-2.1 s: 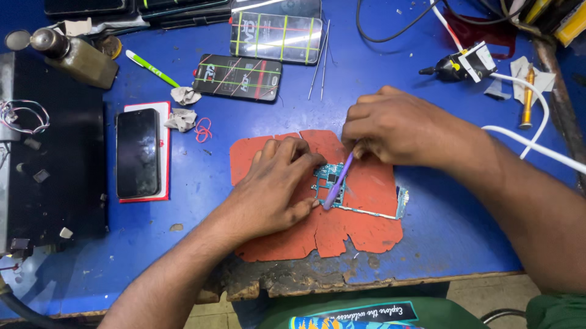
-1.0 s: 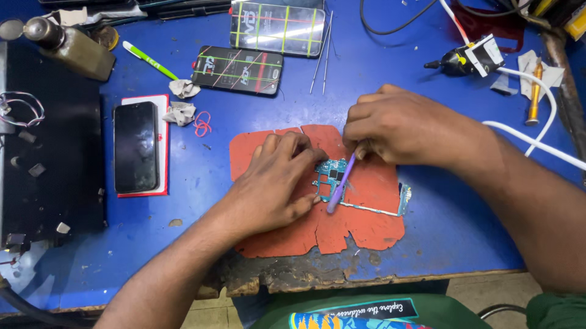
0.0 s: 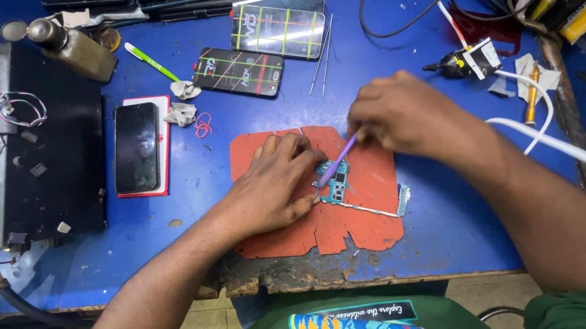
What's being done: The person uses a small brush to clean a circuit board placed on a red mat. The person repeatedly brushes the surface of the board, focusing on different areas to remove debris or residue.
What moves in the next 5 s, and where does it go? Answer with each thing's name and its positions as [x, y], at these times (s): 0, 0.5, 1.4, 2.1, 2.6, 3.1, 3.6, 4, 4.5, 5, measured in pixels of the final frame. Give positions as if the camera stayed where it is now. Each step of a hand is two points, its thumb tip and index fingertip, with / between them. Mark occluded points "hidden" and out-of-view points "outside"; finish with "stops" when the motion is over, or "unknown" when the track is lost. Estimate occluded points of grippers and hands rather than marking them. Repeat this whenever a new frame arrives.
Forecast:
purple toothbrush: [339, 160] [347, 146] [338, 157] [340, 154] [346, 147] [341, 169] [354, 152] [352, 155] [339, 185] [352, 165]
right hand: [370, 133]/[363, 126] [367, 129]/[361, 120] [377, 129]/[361, 125] [367, 128]/[362, 123] [369, 127]/[363, 119] [375, 141]/[365, 133] [371, 129]/[361, 127] [371, 134]/[361, 127] [377, 148]/[365, 147] [368, 143]/[353, 139]

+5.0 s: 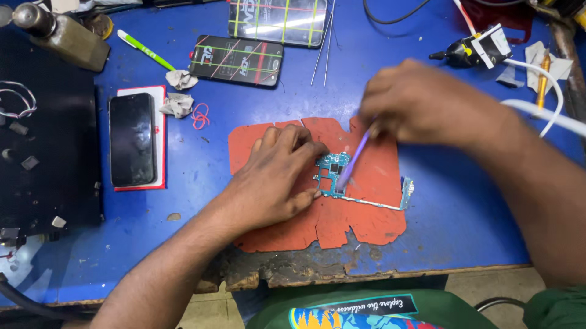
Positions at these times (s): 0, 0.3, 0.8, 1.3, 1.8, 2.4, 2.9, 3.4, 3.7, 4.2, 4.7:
purple toothbrush: [353, 160] [346, 179] [356, 142] [338, 162] [346, 146] [354, 149] [348, 151] [354, 151] [349, 153] [344, 154] [355, 149]
left hand: [311, 198]/[322, 149] [311, 196]/[322, 147] [311, 199]/[322, 150] [312, 198]/[322, 149] [313, 198]/[321, 151] [310, 200]/[317, 153] [314, 198]/[317, 150] [309, 198]/[311, 149] [308, 198]/[310, 148] [308, 197]/[305, 148] [310, 195]/[305, 149]
right hand: [370, 137]/[354, 133] [378, 154]/[362, 148] [372, 122]/[367, 114] [379, 130]/[369, 121] [369, 134]/[366, 116] [377, 149]/[385, 123] [377, 150]/[390, 128] [386, 150]/[398, 132] [374, 155]/[378, 140] [391, 151]/[380, 140] [393, 150]/[384, 139]

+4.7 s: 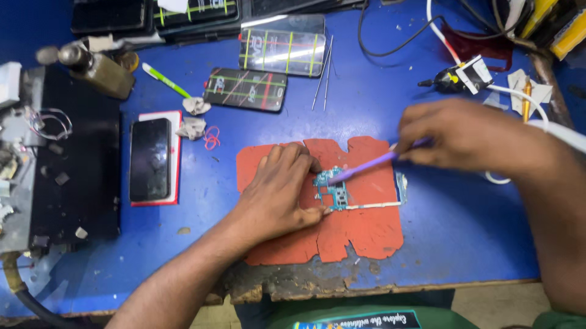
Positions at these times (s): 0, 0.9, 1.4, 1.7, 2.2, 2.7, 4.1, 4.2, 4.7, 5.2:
purple toothbrush: [362, 168] [351, 166] [359, 164] [356, 168] [339, 181] [352, 158] [350, 159] [338, 162] [340, 163] [347, 158]
right hand: [399, 169]/[390, 158] [395, 167]/[379, 150] [395, 167]/[377, 153] [393, 172]/[373, 157] [395, 176]/[379, 164] [394, 161]/[380, 152] stops

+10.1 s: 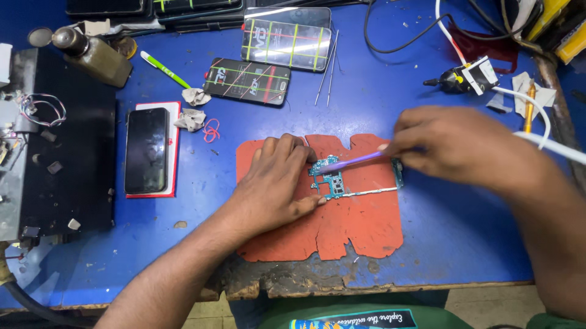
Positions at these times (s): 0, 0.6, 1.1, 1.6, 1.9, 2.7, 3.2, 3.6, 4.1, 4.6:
purple toothbrush: [353, 162] [357, 166] [340, 171] [352, 160] [344, 160] [354, 171] [345, 175] [353, 175] [349, 174] [354, 178]
right hand: [399, 165]/[384, 154] [396, 172]/[379, 157] [396, 170]/[378, 157] [393, 168]/[374, 154] [397, 167]/[381, 156] [403, 171]/[386, 160] [398, 175]/[380, 162] [399, 179]/[378, 166] [399, 174]/[382, 163] [401, 180]/[383, 167]

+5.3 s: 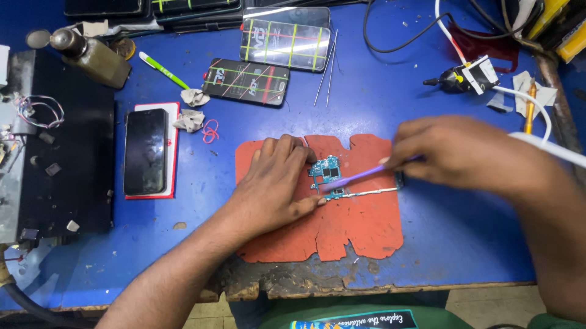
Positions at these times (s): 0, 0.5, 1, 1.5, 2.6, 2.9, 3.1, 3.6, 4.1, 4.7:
purple toothbrush: [353, 177] [350, 171] [347, 175] [353, 165] [336, 162] [340, 160] [350, 157] [337, 161] stops
right hand: [404, 179]/[383, 168] [396, 172]/[377, 160] [396, 176]/[376, 163] [401, 168]/[386, 157] [392, 162]/[376, 153] [398, 161]/[376, 152] [399, 163]/[380, 152] [395, 161]/[370, 153] [397, 164]/[374, 157] [398, 163]/[371, 153]

